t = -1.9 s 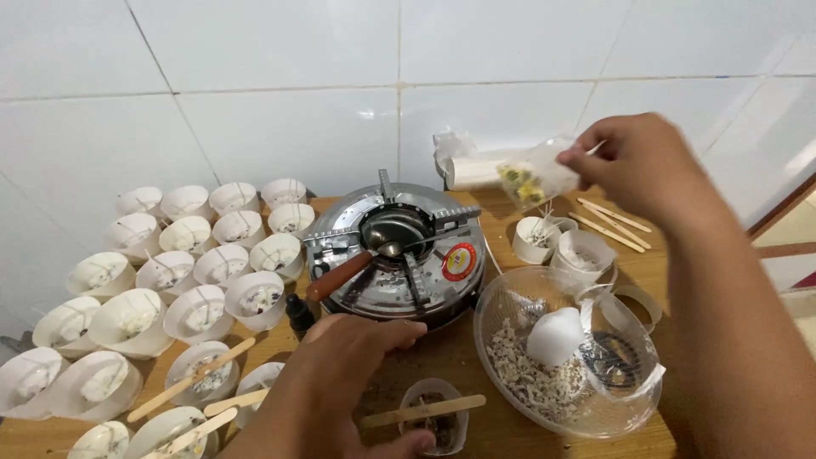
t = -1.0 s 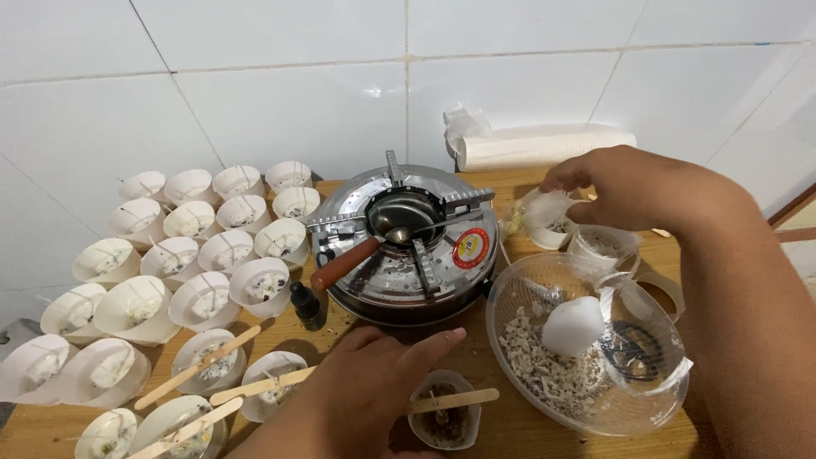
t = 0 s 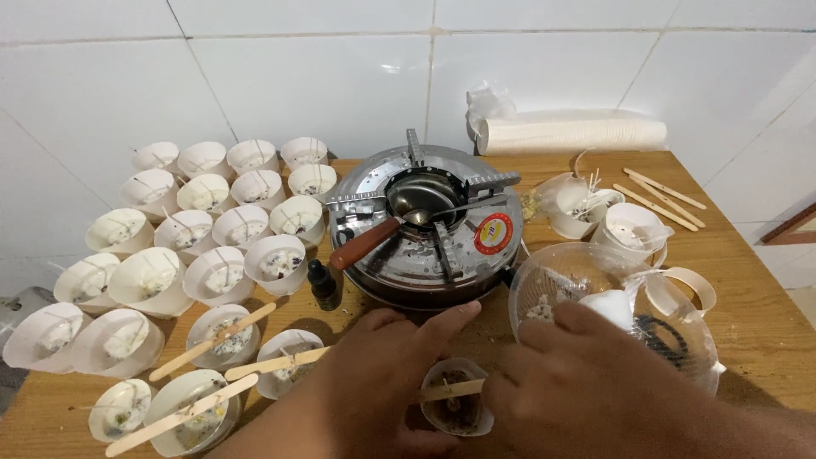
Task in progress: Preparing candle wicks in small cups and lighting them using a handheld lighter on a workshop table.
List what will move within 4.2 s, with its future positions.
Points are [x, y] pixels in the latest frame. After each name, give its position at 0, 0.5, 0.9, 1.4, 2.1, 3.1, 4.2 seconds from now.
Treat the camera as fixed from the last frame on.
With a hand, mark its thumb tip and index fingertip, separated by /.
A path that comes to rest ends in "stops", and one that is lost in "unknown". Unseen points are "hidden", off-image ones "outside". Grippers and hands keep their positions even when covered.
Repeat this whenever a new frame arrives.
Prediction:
paper cup with dark melted wax: [456, 398] [456, 399] [457, 397] [458, 397] [473, 418] [470, 429] outside
wooden wick-holder stick: [449, 390] [444, 390] [448, 390] [449, 396] [476, 412] outside outside
left hand: [447, 443]/[473, 303] [449, 446]/[471, 298] [451, 450]/[469, 297] [451, 450]/[472, 298] outside/[486, 307] outside/[475, 310] outside
right hand: [507, 386]/[529, 404] [480, 401]/[479, 378] [483, 388]/[502, 381] [502, 401]/[514, 388] [561, 451]/[564, 375] [605, 428]/[571, 337] [556, 447]/[514, 388]

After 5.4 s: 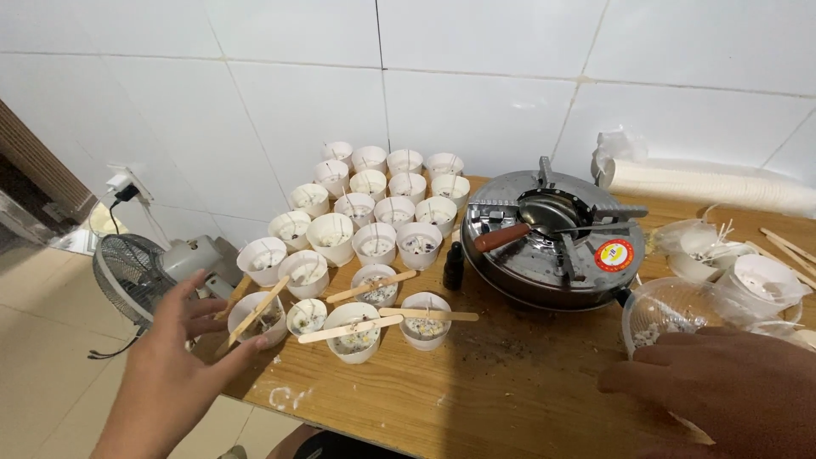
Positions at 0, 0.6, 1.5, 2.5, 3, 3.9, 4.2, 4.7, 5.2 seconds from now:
wide cream paper candle cup: [353, 331] [353, 331] [353, 331] [340, 342] [399, 374] [420, 375] [455, 396] [504, 390] [499, 393]
wooden wick-holder stick: [351, 329] [351, 329] [351, 329] [337, 340] [397, 376] [434, 317] [448, 303] outside [806, 270]
left hand: [268, 340]/[202, 272] [335, 406]/[306, 291] [334, 368]/[327, 334] [333, 378]/[330, 375] [387, 403]/[383, 401] [414, 412]/[408, 400] [444, 423]/[437, 417] [493, 424]/[499, 384] [525, 438]/[493, 321]
right hand: outside/[606, 387] [562, 452]/[527, 388] [425, 431]/[449, 436] [431, 422]/[447, 424] [448, 377]/[451, 368] [502, 327]/[508, 339] [527, 312]/[539, 328] outside outside

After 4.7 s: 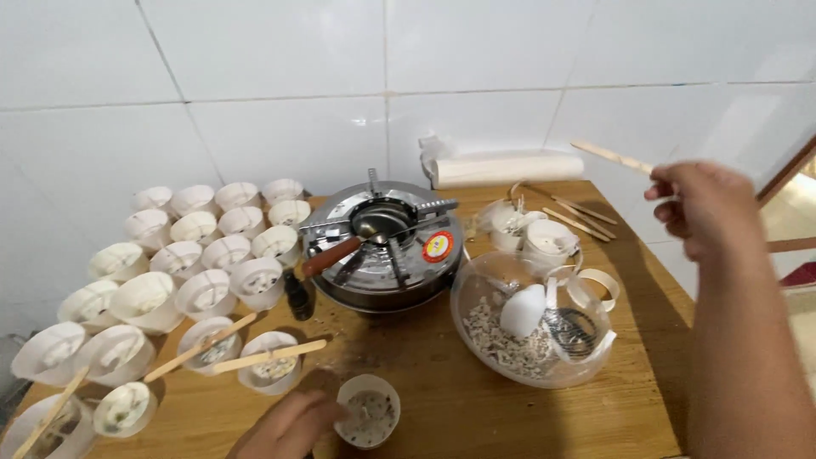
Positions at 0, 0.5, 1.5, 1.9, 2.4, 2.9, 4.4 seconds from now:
wide cream paper candle cup: [366, 411] [366, 414] [161, 435] [186, 422] stops
wooden wick-holder stick: [617, 158] [579, 225] hidden hidden hidden hidden hidden
white paper candle cup: [270, 362] [270, 362] [270, 362] [272, 363] [287, 373] [329, 357] [331, 358]
wooden wick-holder stick: [269, 356] [269, 356] [269, 356] [271, 357] [290, 375] [333, 362] [395, 256]
left hand: [354, 452]/[355, 409] [393, 451]/[344, 345] [206, 449]/[111, 389] [224, 448]/[151, 385] outside/[239, 430] [315, 395]/[324, 365] [316, 387]/[317, 351]
right hand: [660, 175]/[655, 178] [596, 224]/[606, 238] [366, 353]/[359, 326] [311, 383]/[302, 377] [325, 398]/[307, 391] [361, 385]/[360, 390] [480, 246]/[464, 259]

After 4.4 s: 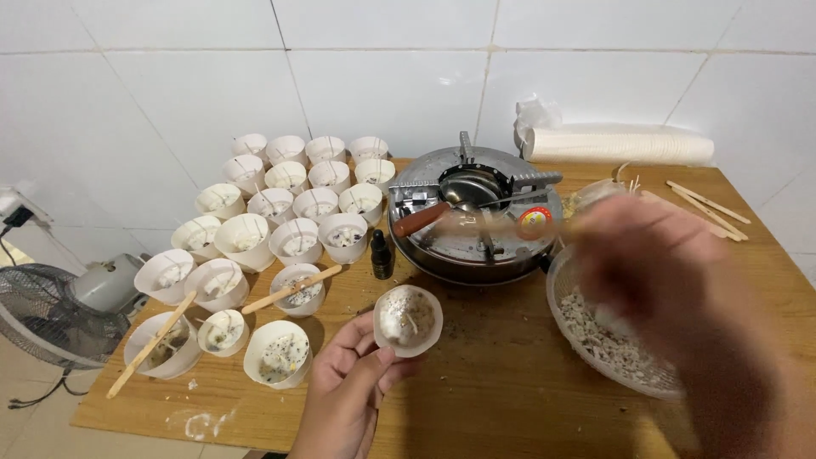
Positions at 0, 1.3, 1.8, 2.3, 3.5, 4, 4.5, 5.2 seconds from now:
white paper candle cup: [408, 320] [409, 329] [422, 344] [403, 351] [375, 336] stops
small white paper candle cup: [297, 289] [297, 289] [297, 289] [296, 291] [281, 259] [383, 319] [409, 287] [450, 318]
wooden wick-holder stick: [292, 288] [292, 288] [292, 288] [291, 291] [288, 260] [373, 313] [402, 300] [454, 317]
left hand: [393, 346]/[394, 311] [387, 350]/[395, 324] [392, 348]/[409, 326] [282, 322]/[268, 292] [291, 292]/[247, 240] [391, 361]/[372, 255] [428, 317]/[434, 222] [463, 362]/[453, 249]
right hand: [603, 227]/[579, 239] [657, 169]/[640, 175] [455, 380]/[458, 361] [424, 383]/[425, 365] [433, 384]/[416, 337] [439, 370]/[440, 361] [438, 370]/[449, 362] [485, 311]/[490, 312]

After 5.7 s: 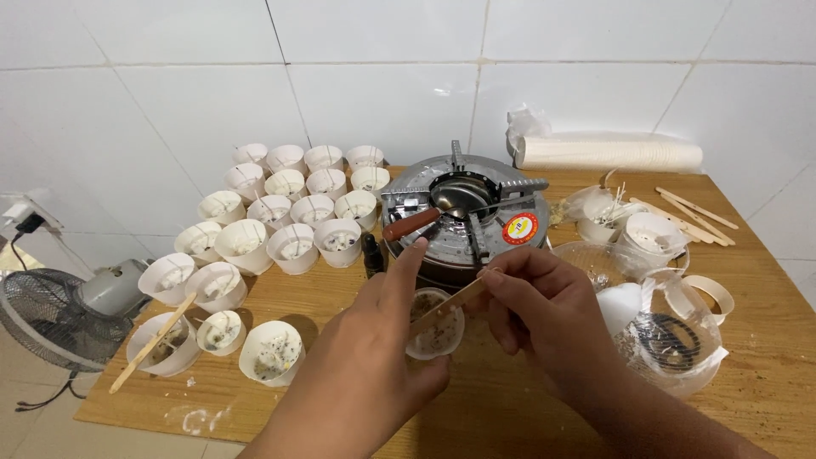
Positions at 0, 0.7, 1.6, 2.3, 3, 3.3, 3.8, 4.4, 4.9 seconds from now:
small white paper candle cup: [433, 324] [454, 347] [484, 362] [481, 364] [461, 356] [462, 356] [456, 354] [454, 351] [461, 356]
wooden wick-holder stick: [453, 302] [705, 116] [678, 200] hidden hidden hidden hidden hidden hidden
white lighter: hidden hidden hidden [681, 204] [604, 208] [666, 207] [537, 323] [526, 327] [522, 335]
left hand: [436, 364]/[423, 248] [466, 395]/[454, 283] [503, 395]/[476, 323] [503, 398]/[469, 331] [492, 382]/[457, 337] [494, 384]/[461, 335] [488, 377]/[451, 323] [485, 377]/[450, 326] [497, 390]/[452, 325]
right hand: [489, 274]/[491, 285] [797, 136]/[793, 152] [676, 245]/[655, 242] [684, 212]/[696, 217] [605, 226]/[584, 221] [665, 215]/[656, 217] [548, 324]/[495, 332] [501, 350]/[520, 334] [494, 349]/[543, 337]

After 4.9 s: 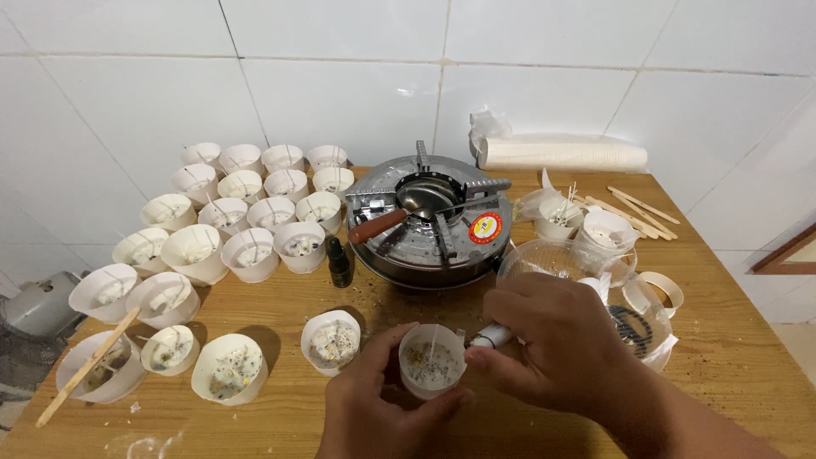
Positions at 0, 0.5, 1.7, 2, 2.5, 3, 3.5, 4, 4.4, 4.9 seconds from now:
small white paper candle cup: [431, 360] [438, 367] [436, 363] [439, 365] [438, 364] [447, 371] [450, 376] [442, 369] stops
white lighter: [492, 337] [482, 328] [495, 319] [489, 322] [496, 321] [497, 326] [492, 329] stops
left hand: [469, 393]/[422, 329] [470, 399]/[437, 333] [475, 398]/[423, 324] [470, 400]/[424, 326] [471, 399]/[422, 325] [480, 414]/[446, 338] [481, 422]/[451, 344] [475, 408]/[438, 334] stops
right hand: [465, 352]/[512, 337] [457, 343]/[505, 327] [473, 334]/[515, 320] [467, 335]/[512, 323] [468, 328]/[516, 323] [471, 323]/[523, 326] [470, 325]/[513, 333] [466, 323]/[514, 320] [475, 324]/[512, 323] [482, 320]/[511, 328]

